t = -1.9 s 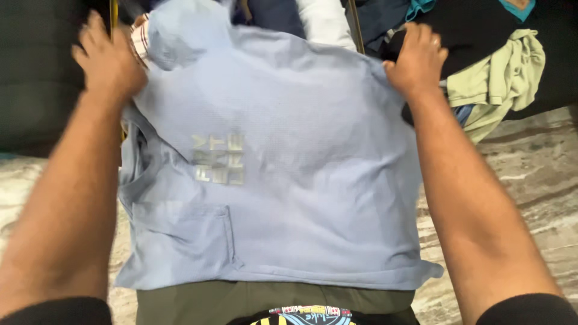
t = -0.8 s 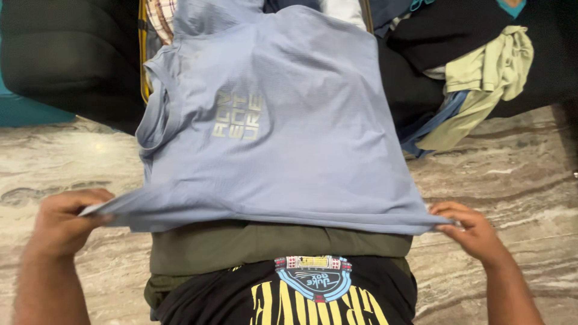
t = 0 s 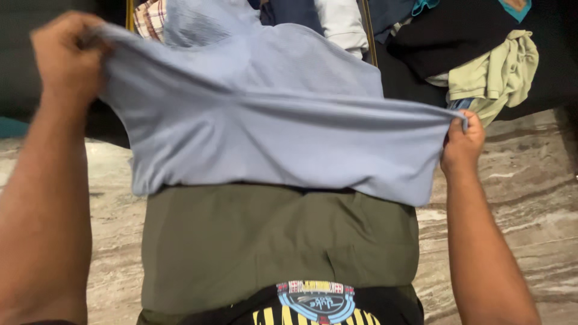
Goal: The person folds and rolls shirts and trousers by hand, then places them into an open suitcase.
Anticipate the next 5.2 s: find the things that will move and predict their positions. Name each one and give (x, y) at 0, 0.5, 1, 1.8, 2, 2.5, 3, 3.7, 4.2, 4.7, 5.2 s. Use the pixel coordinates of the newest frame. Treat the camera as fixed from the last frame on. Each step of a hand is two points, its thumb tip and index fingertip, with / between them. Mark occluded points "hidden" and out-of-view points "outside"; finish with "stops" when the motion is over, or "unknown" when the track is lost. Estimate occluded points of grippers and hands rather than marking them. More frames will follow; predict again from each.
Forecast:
light blue T-shirt: (275, 122) (278, 110) (270, 99) (274, 91) (252, 104) (254, 154) (250, 151) (245, 126) (242, 121) (260, 129) (266, 147)
right hand: (457, 116)/(455, 114) (457, 80)/(454, 82) (413, 121)/(394, 132) (412, 146)/(412, 137) (414, 179)/(415, 165) (412, 252)/(415, 221) (311, 153)/(314, 126) (255, 54)/(259, 59) (240, 77)/(239, 63) (267, 94)/(264, 78) (303, 118)/(303, 101)

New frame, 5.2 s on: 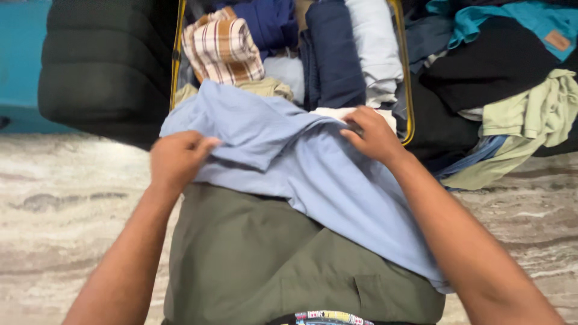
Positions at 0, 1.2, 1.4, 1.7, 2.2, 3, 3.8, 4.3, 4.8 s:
light blue T-shirt: (307, 162) (331, 150) (364, 122) (385, 125) (382, 110) (407, 122) (383, 133) (385, 137) (373, 126)
left hand: (217, 143)/(201, 146) (187, 27)/(177, 13) outside (353, 28)/(357, 21) (373, 186)/(387, 186) (355, 189)/(358, 180) (319, 243)/(344, 209) (325, 225)/(332, 219) (312, 225)/(318, 218)
right hand: (343, 132)/(343, 116) (455, 177)/(455, 177) (466, 186)/(462, 186) (447, 199)/(453, 182) (456, 193)/(455, 187) (467, 232)/(461, 214) (456, 262)/(441, 237) (460, 237)/(458, 234) (447, 246)/(440, 238)

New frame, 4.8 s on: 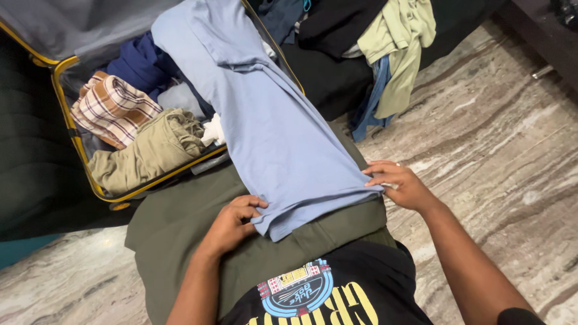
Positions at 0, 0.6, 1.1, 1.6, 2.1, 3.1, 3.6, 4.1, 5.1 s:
light blue T-shirt: (262, 122) (267, 119) (260, 124) (250, 126) (252, 121) (245, 124) (242, 124) (241, 123) (238, 117)
left hand: (258, 227)/(260, 218) (260, 214)/(262, 212) (256, 214)/(248, 206) (272, 233)/(270, 202) (248, 209)/(250, 195) (232, 204)/(237, 199) (248, 226)/(238, 194) (241, 218)/(236, 195) (225, 208)/(222, 205)
right hand: (378, 187)/(367, 184) (372, 178)/(367, 175) (346, 165)/(351, 153) (345, 200)/(331, 175) (356, 192)/(339, 170) (333, 162)/(335, 151) (342, 190)/(331, 165) (337, 189)/(322, 164) (327, 161)/(327, 153)

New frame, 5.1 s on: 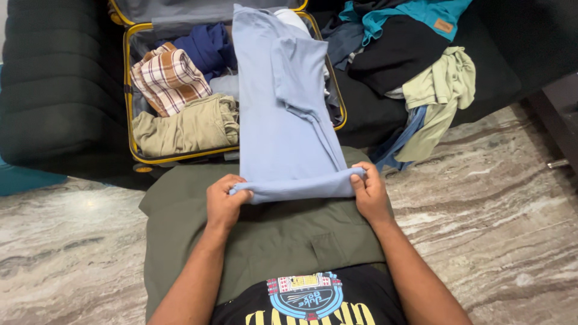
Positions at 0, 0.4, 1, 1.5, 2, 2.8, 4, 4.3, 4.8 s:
light blue T-shirt: (284, 113) (287, 119) (284, 115) (287, 119) (288, 118) (290, 119) (289, 127) stops
left hand: (249, 192)/(246, 190) (250, 184)/(243, 177) (249, 178)/(246, 167) (261, 189)/(244, 160) (259, 202)/(263, 179) (263, 201)/(261, 176) (265, 201)/(266, 171) (247, 185)/(252, 173) (241, 184)/(247, 176)
right hand: (353, 175)/(355, 167) (356, 172)/(359, 161) (355, 184)/(353, 163) (351, 180)/(347, 166) (355, 191)/(346, 163) (356, 186)/(355, 174) (341, 191)/(346, 173) (354, 181)/(358, 172) (351, 186)/(353, 175)

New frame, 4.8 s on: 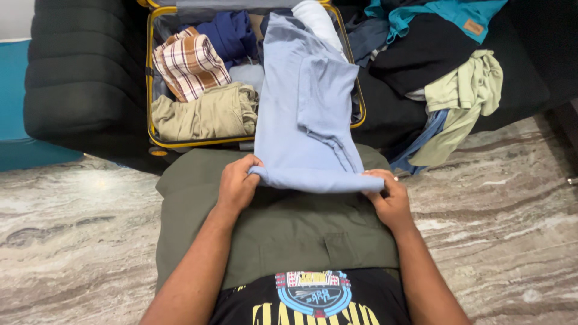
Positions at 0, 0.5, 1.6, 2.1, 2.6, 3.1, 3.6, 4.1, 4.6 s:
light blue T-shirt: (305, 117) (309, 121) (304, 129) (304, 130) (304, 130) (305, 146) stops
left hand: (254, 174)/(260, 166) (253, 178)/(261, 162) (272, 201)/(275, 169) (271, 197)/(273, 181) (290, 196)/(294, 172) (275, 201)/(279, 185) (282, 190)/(285, 170) (295, 199)/(309, 168) (292, 187)/(313, 161)
right hand: (365, 185)/(368, 175) (368, 188)/(371, 174) (352, 205)/(354, 175) (343, 200)/(348, 173) (350, 186)/(348, 166) (345, 184)/(365, 157) (352, 181)/(366, 157) (356, 183)/(362, 157) (358, 181)/(354, 169)

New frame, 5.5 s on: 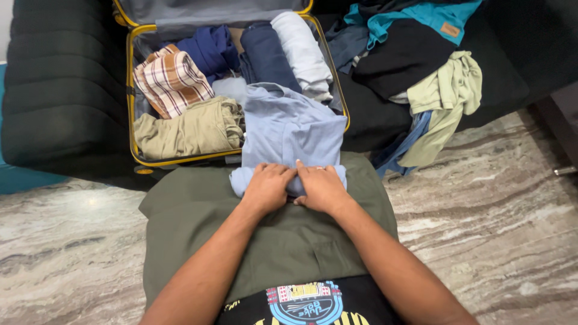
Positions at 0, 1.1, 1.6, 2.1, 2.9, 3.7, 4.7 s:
light blue T-shirt: (292, 144) (294, 144) (294, 145) (292, 142) (297, 142) (299, 144) (304, 140)
left hand: (283, 189)/(295, 170) (286, 188)/(292, 152) (287, 181)/(295, 158) (279, 171)/(289, 158) (280, 179)/(287, 158) (274, 178)/(285, 146) (293, 146)/(306, 127)
right hand: (298, 204)/(299, 162) (302, 171)/(306, 166) (302, 169)/(306, 169) (298, 171)/(303, 159) (312, 188)/(302, 162) (338, 154)/(343, 144) (345, 148)/(355, 138)

